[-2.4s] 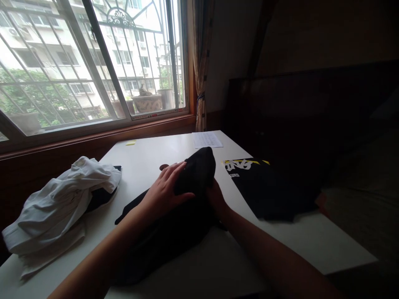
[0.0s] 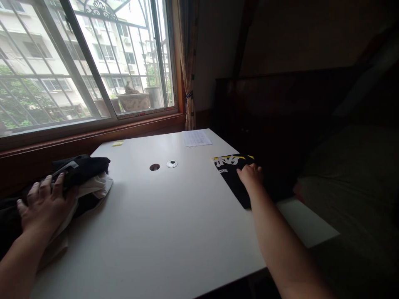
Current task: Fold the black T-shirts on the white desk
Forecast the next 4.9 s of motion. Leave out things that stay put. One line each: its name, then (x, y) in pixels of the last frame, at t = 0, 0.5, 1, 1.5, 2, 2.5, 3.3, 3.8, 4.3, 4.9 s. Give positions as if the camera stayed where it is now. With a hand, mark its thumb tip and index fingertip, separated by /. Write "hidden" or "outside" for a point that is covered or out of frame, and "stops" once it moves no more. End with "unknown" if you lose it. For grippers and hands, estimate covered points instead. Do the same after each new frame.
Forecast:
black T-shirt with large grey letters: (50, 183) (14, 199) stops
black T-shirt with yellow and white print: (251, 179) (251, 180) (253, 183) (188, 212) (189, 215) (171, 230) (155, 201) (149, 205) (163, 208) (160, 215)
left hand: (78, 188)/(63, 174) (98, 199)/(101, 192) (115, 205)/(122, 201) (123, 209)/(133, 202) (123, 209)/(132, 202) (132, 211)/(145, 205) (105, 198)/(110, 193) (105, 201)/(102, 203) (142, 209)/(146, 202) (141, 223)/(146, 222)
right hand: (239, 169)/(245, 169) (244, 168)/(244, 166) (205, 166)/(205, 168) (169, 219)/(168, 224) (203, 176)/(208, 185) (184, 204)/(173, 186) (192, 182)/(185, 171) (211, 171)/(209, 170) unknown

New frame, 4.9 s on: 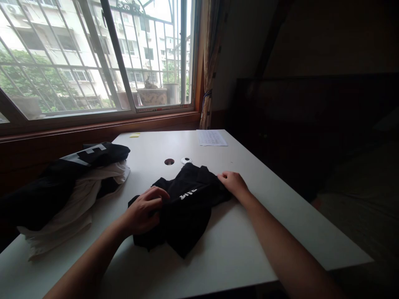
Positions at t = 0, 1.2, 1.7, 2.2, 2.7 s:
black T-shirt with yellow and white print: (182, 208) (181, 218) (179, 216) hidden hidden
left hand: (159, 212)/(164, 213) (174, 211)/(174, 184) (162, 195)/(167, 190) unknown
right hand: (218, 175)/(223, 183) (197, 189)/(195, 187) (183, 215)/(179, 216) (189, 201)/(182, 202) (187, 205)/(179, 204)

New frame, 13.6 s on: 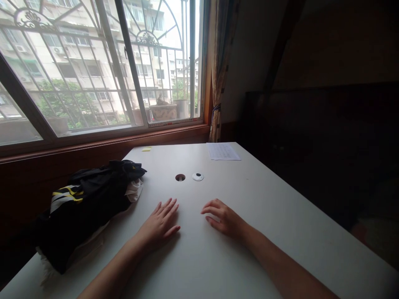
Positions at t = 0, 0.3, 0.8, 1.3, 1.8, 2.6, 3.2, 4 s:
left hand: (179, 228)/(181, 204) (182, 239)/(184, 207) unknown
right hand: (209, 219)/(202, 215) (204, 231)/(197, 206) unknown

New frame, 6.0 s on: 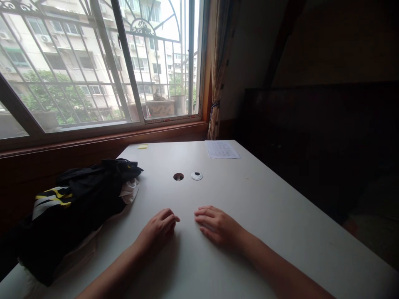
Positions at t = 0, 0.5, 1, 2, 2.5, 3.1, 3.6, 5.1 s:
left hand: (172, 222)/(180, 223) (169, 221)/(177, 221) (162, 220)/(172, 222) (159, 222)/(172, 219) (164, 225)/(177, 221) (168, 220)/(176, 220) (168, 220)/(176, 223) (117, 190)/(115, 192)
right hand: (202, 231)/(193, 222) (204, 228)/(196, 223) (206, 227)/(197, 222) (205, 224)/(198, 222) (207, 221)/(200, 219) (209, 219)/(203, 218) (201, 227)/(194, 225) (205, 226)/(198, 227)

